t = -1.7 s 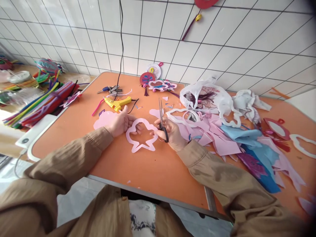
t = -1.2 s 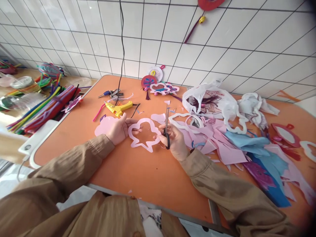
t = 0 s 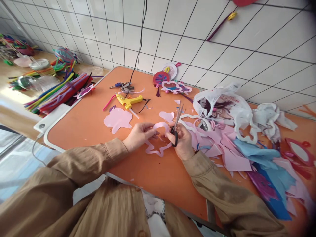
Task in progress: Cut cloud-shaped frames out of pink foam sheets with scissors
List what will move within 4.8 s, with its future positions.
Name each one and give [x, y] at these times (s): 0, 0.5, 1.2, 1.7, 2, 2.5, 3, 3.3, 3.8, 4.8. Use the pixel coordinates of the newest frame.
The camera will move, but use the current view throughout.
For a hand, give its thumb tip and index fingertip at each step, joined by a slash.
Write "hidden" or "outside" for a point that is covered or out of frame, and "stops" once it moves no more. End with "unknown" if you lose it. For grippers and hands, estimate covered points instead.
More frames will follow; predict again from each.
black-handled scissors: [176, 128] [176, 126] [176, 127] [175, 122] [185, 114] [185, 115] [222, 102] [195, 114] [187, 117] [183, 119]
pink foam cloud-shaped frame: [159, 139] [156, 138] [154, 136] [159, 134] [167, 125] [174, 124] [177, 109] [172, 102] [170, 100] [172, 107]
left hand: [160, 129]/[158, 128] [159, 126]/[154, 130] [144, 108]/[154, 127] [169, 118]/[159, 126] [174, 114]/[166, 120] [178, 127]/[165, 128] [177, 111]/[167, 110] [174, 104]/[164, 105] [173, 100]/[163, 103] [181, 109]/[168, 111]
right hand: [162, 133]/[169, 126] [163, 131]/[169, 126] [164, 131]/[168, 125] [164, 129]/[167, 121] [172, 122]/[176, 112] [173, 121]/[177, 114] [213, 112]/[204, 102] [187, 125]/[179, 114] [186, 128]/[175, 121] [184, 126]/[169, 122]

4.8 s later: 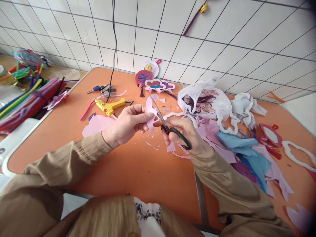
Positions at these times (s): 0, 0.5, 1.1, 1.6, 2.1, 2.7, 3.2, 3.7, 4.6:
right hand: [165, 134]/[152, 129] [167, 134]/[153, 130] [165, 135]/[154, 131] [164, 135]/[153, 131] [162, 137]/[155, 132] [163, 138]/[155, 132] [163, 140]/[155, 134] [161, 141]/[156, 134] [160, 141]/[154, 133]

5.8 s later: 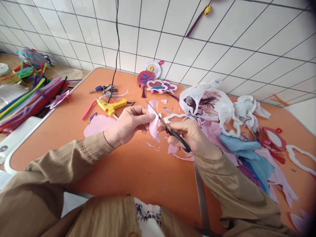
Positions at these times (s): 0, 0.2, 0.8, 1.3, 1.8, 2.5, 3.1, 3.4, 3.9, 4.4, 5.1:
black-handled scissors: [165, 125] [165, 125] [165, 126] [166, 126] [165, 126] [166, 126] [165, 125] [166, 127] [186, 122] [179, 114] [175, 119]
pink foam cloud-shaped frame: [154, 120] [154, 120] [153, 120] [154, 120] [153, 119] [153, 119] [154, 119] [155, 120] [152, 107] [162, 117] [161, 122]
left hand: [162, 117]/[149, 119] [162, 117]/[150, 119] [162, 118]/[150, 121] [162, 118]/[150, 120] [165, 119]/[150, 119] [161, 113]/[152, 118] [161, 114]/[150, 117] [161, 115]/[150, 118] [156, 109]/[147, 113] [165, 121]/[157, 123] [165, 120]/[153, 121]
right hand: [161, 142]/[156, 135] [161, 141]/[156, 134] [162, 142]/[155, 134] [161, 142]/[155, 134] [161, 141]/[156, 134] [161, 140]/[156, 134] [160, 141]/[156, 132] [164, 145]/[160, 136] [185, 138]/[177, 131] [159, 126]/[164, 110] [161, 124]/[161, 115]

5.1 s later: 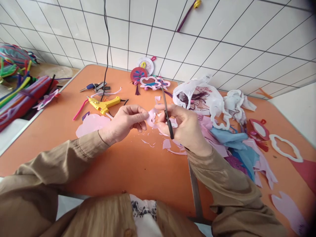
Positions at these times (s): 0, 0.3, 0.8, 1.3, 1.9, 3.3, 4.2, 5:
black-handled scissors: [167, 115] [187, 109] [160, 124] [157, 125] [156, 127] [155, 123] stops
pink foam cloud-shaped frame: [154, 118] [152, 115] [142, 106] [147, 110] [147, 107] [146, 107] [145, 105] [141, 102]
left hand: [156, 116]/[146, 118] [151, 109]/[142, 114] [139, 97]/[134, 104] [148, 105]/[140, 112] [151, 111]/[140, 113] [148, 111]/[140, 112] [149, 109]/[139, 113] [151, 109]/[140, 113]
right hand: [153, 121]/[153, 111] [167, 126]/[168, 114] [155, 137]/[153, 135] [148, 136]/[149, 132] [148, 134]/[161, 135] [149, 130]/[159, 134] [148, 129]/[154, 130] [148, 129]/[156, 133]

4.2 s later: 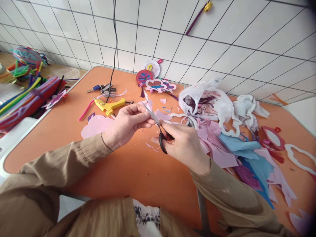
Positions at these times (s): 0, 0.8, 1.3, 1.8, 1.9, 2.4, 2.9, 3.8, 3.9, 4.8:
pink foam cloud-shaped frame: [152, 109] [148, 106] [148, 106] [146, 105] [146, 105] [148, 106] [149, 107] stops
right hand: [154, 132]/[159, 134] [153, 133]/[161, 138] [154, 133]/[163, 140] [153, 133]/[161, 138] [153, 133]/[161, 138] [155, 135]/[169, 141] [156, 134]/[168, 140] stops

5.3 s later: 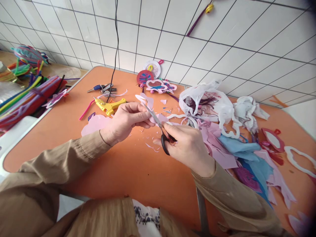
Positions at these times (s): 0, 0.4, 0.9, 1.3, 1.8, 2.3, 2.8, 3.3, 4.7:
black-handled scissors: [162, 128] [162, 128] [162, 128] [162, 128] [161, 127] [161, 127] [161, 127] [162, 128] [178, 127]
left hand: [159, 113]/[148, 117] [159, 112]/[149, 118] [158, 112]/[147, 116] [157, 111]/[148, 116] [159, 115]/[148, 117] [157, 114]/[150, 119] [156, 115]/[150, 119] [157, 114]/[151, 119] [152, 107]/[144, 112]
right hand: [157, 132]/[166, 140] [157, 132]/[166, 140] [156, 132]/[163, 139] [156, 133]/[162, 138] [157, 134]/[167, 141] [155, 133]/[164, 139] [157, 135]/[165, 140] [156, 134]/[162, 138] [168, 133]/[171, 133]

